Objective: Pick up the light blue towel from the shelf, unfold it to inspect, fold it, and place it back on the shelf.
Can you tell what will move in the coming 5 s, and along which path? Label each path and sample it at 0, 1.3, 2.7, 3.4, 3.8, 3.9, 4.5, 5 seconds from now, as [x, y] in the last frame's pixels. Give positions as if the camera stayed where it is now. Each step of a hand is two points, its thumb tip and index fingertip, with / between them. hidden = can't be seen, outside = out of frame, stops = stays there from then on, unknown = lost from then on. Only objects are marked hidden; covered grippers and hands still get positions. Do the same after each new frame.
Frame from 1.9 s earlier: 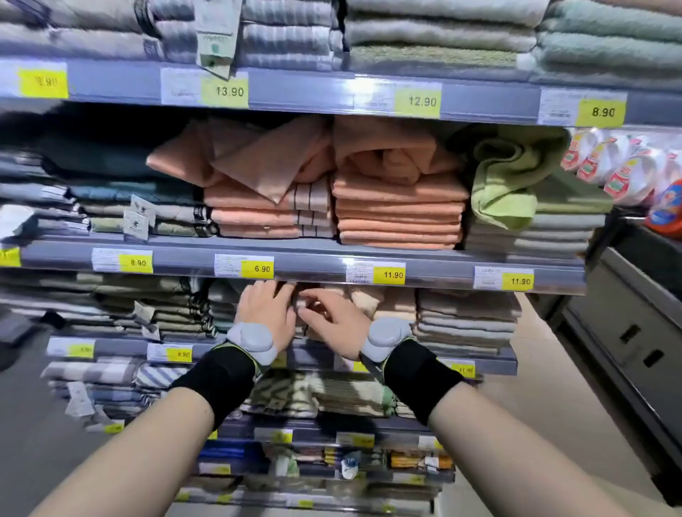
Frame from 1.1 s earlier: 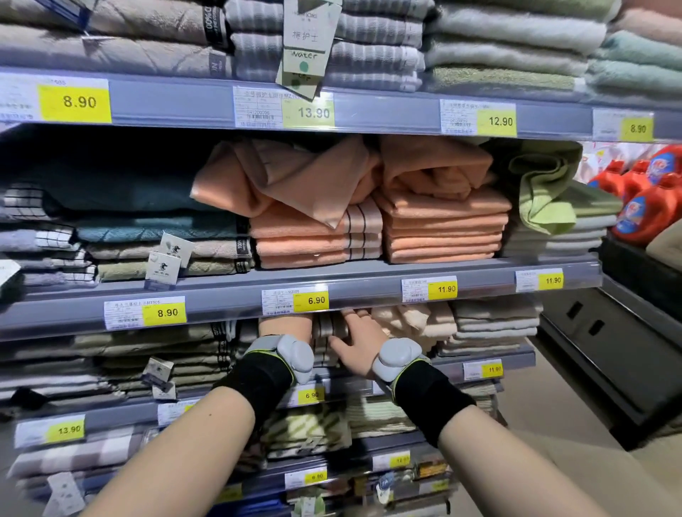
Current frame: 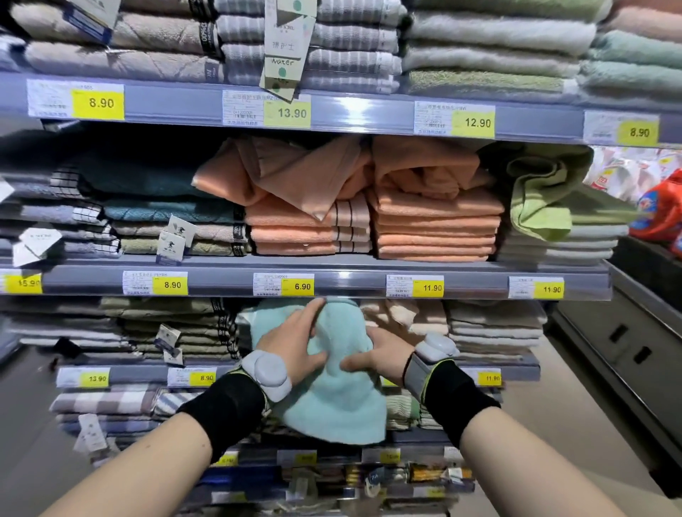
light blue towel: [328, 373] [329, 417] [338, 381] [391, 400] [371, 377] [353, 377] [345, 382] [373, 382]
left hand: [331, 356]/[324, 296] [341, 372]/[343, 366] [302, 334]/[263, 320] [389, 345]/[379, 334] [371, 274]/[372, 286] [362, 268]/[358, 285] [262, 273]/[262, 273] [281, 320]/[270, 321]
right hand: [343, 373]/[338, 347] [348, 353]/[348, 323] [406, 326]/[427, 327] [370, 323]/[390, 316] [367, 354]/[370, 316] [364, 360]/[361, 335] [382, 361]/[405, 357] [453, 329]/[491, 346]

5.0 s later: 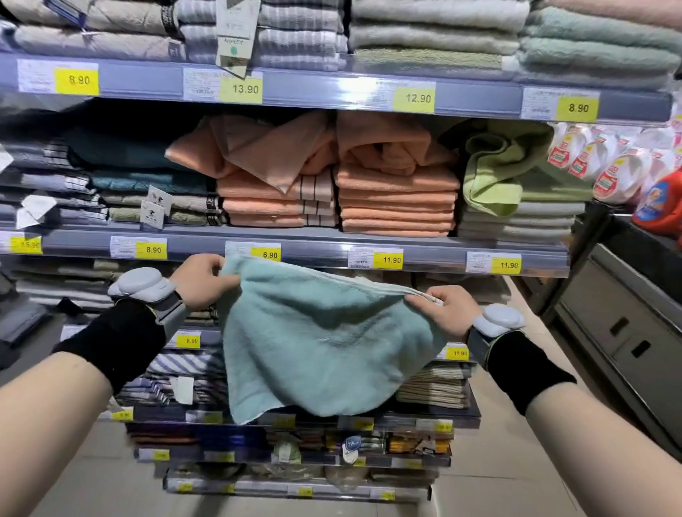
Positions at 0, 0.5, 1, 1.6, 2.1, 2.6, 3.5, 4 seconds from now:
light blue towel: [325, 341] [394, 410] [420, 385] [424, 367] [423, 363] [430, 372] [339, 314] [335, 307]
left hand: [245, 283]/[235, 283] [321, 327]/[303, 340] [399, 315]/[402, 323] [421, 276]/[421, 284] [428, 309]/[422, 289] [402, 355]/[395, 346] [352, 249]/[335, 228] [331, 244]/[326, 210]
right hand: [405, 298]/[438, 313] [433, 319]/[461, 333] [414, 302]/[429, 312] [411, 284]/[409, 287] [434, 285]/[424, 287] [432, 294]/[431, 304] [372, 341]/[368, 320] [361, 325]/[364, 308]

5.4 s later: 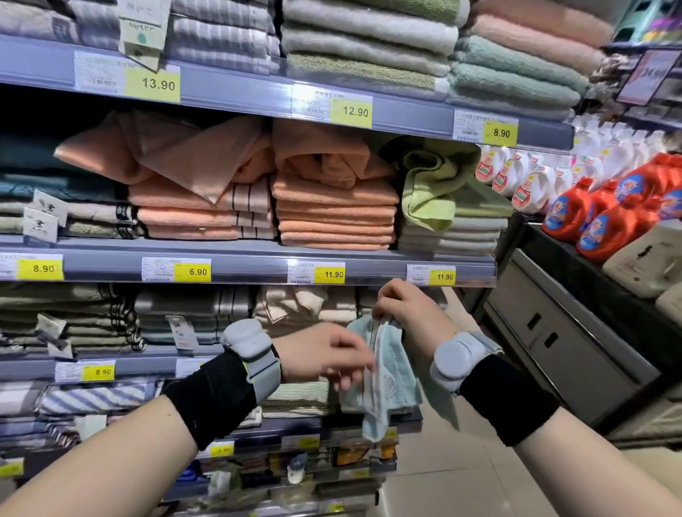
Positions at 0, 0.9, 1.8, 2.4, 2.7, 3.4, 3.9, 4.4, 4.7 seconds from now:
light blue towel: [386, 373] [340, 349] [363, 370] [341, 385] [276, 383] [192, 372] [174, 365] [163, 326] [156, 310]
left hand: [366, 345]/[365, 355] [323, 317]/[325, 298] [333, 325]/[327, 315] [297, 371]/[296, 348] [259, 361]/[244, 346] [184, 356]/[212, 387] [164, 312]/[170, 330] [149, 287]/[164, 302] [157, 287]/[164, 289]
right hand: [384, 322]/[377, 318] [372, 320]/[364, 327] [387, 352]/[403, 299] [368, 320]/[385, 304] [338, 321]/[302, 395] [267, 346]/[252, 344] [235, 333]/[238, 331] [235, 309]/[235, 309] [248, 285]/[254, 304]

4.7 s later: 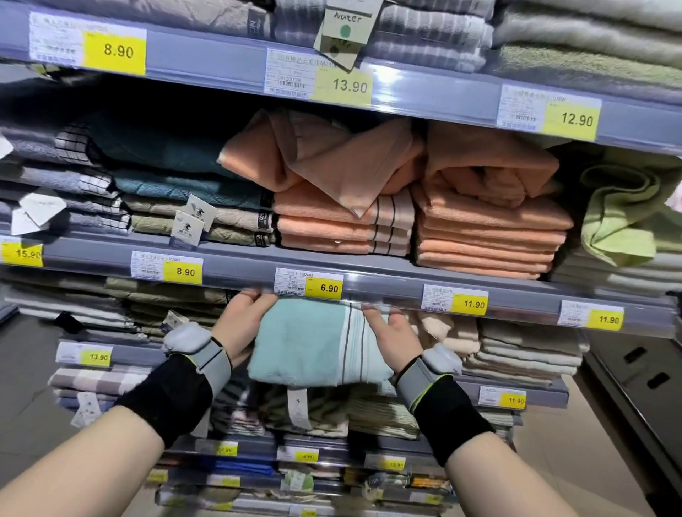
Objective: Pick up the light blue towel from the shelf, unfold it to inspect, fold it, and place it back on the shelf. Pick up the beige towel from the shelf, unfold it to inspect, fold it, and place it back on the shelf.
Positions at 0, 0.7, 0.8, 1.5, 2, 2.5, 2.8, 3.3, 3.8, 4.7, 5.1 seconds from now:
light blue towel: [318, 342] [298, 310] [298, 309] [289, 302] [282, 301] [336, 316] stops
beige towel: [439, 328] [439, 328] [439, 328] [439, 328] [439, 328] [439, 328] [432, 333] [429, 339] [420, 364] [439, 409] [436, 442]
left hand: [279, 297]/[285, 299] [253, 301]/[254, 298] [252, 289]/[260, 301] [250, 293]/[258, 299] [268, 301]/[270, 302] [341, 312]/[314, 326] [302, 320]/[301, 330] [416, 324]/[396, 333] [429, 388]/[410, 385] [446, 379]/[421, 376] [453, 397]/[451, 373]
right hand: [367, 302]/[368, 321] [368, 302]/[361, 305] [357, 304]/[354, 308] [364, 316]/[358, 315] [317, 302]/[330, 335] [363, 328]/[360, 323] [429, 329]/[449, 351] [437, 341]/[447, 336] [436, 361]/[439, 371] [450, 409]/[442, 381] [480, 403]/[457, 371]

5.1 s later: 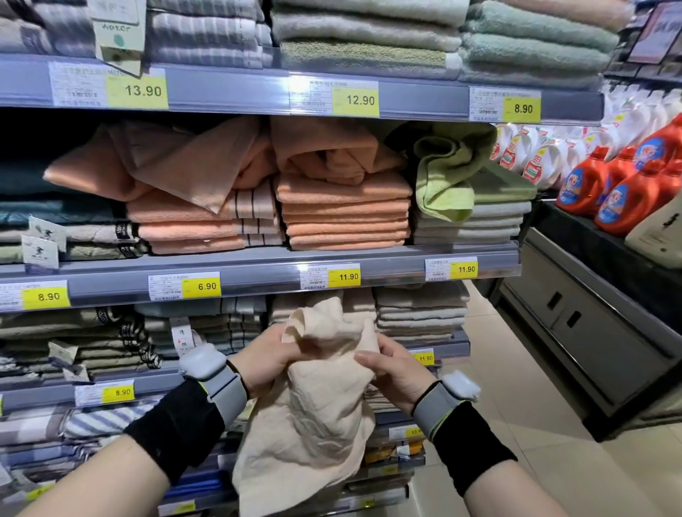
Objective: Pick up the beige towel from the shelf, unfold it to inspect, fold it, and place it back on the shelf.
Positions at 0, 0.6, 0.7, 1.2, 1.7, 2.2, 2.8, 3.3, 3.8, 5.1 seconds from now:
beige towel: [312, 405] [237, 394] [225, 388] [249, 355] [299, 378] [330, 381] [319, 420] [398, 376] [451, 408] [350, 373]
left hand: [322, 362]/[329, 342] [229, 289]/[234, 286] [195, 284]/[203, 277] [168, 301]/[143, 312] [191, 327]/[182, 344] [314, 371]/[318, 347] [338, 293]/[346, 302] [365, 292]/[368, 254] [368, 327]/[352, 319] [367, 278]/[358, 285]
right hand: [350, 362]/[345, 341] [299, 403]/[306, 393] [314, 406]/[321, 401] [352, 301]/[345, 315] [373, 271]/[387, 301] [325, 286]/[348, 311] [332, 338]/[368, 343] [452, 381]/[454, 387] [513, 330]/[559, 349] [375, 351]/[379, 348]

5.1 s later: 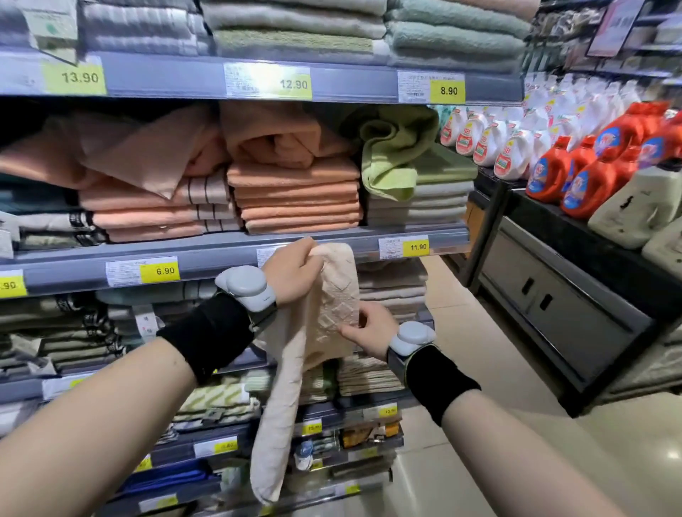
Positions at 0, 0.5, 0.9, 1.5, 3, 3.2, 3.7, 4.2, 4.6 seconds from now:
beige towel: [307, 346] [229, 358] [202, 381] [255, 375] [289, 325] [319, 328] [338, 365] [378, 387] [369, 358]
left hand: [317, 255]/[312, 263] [203, 253]/[206, 269] [114, 308]/[118, 307] [146, 327]/[149, 332] [230, 254]/[278, 276] [273, 301]/[314, 313] [334, 309]/[352, 318] [356, 382]/[353, 327] [350, 347]/[343, 345]
right hand: [334, 326]/[336, 324] [263, 365]/[266, 348] [286, 383]/[288, 378] [339, 311]/[321, 323] [313, 234]/[313, 255] [349, 248]/[349, 264] [374, 351]/[370, 343] [390, 348]/[426, 312] [421, 319]/[427, 348]

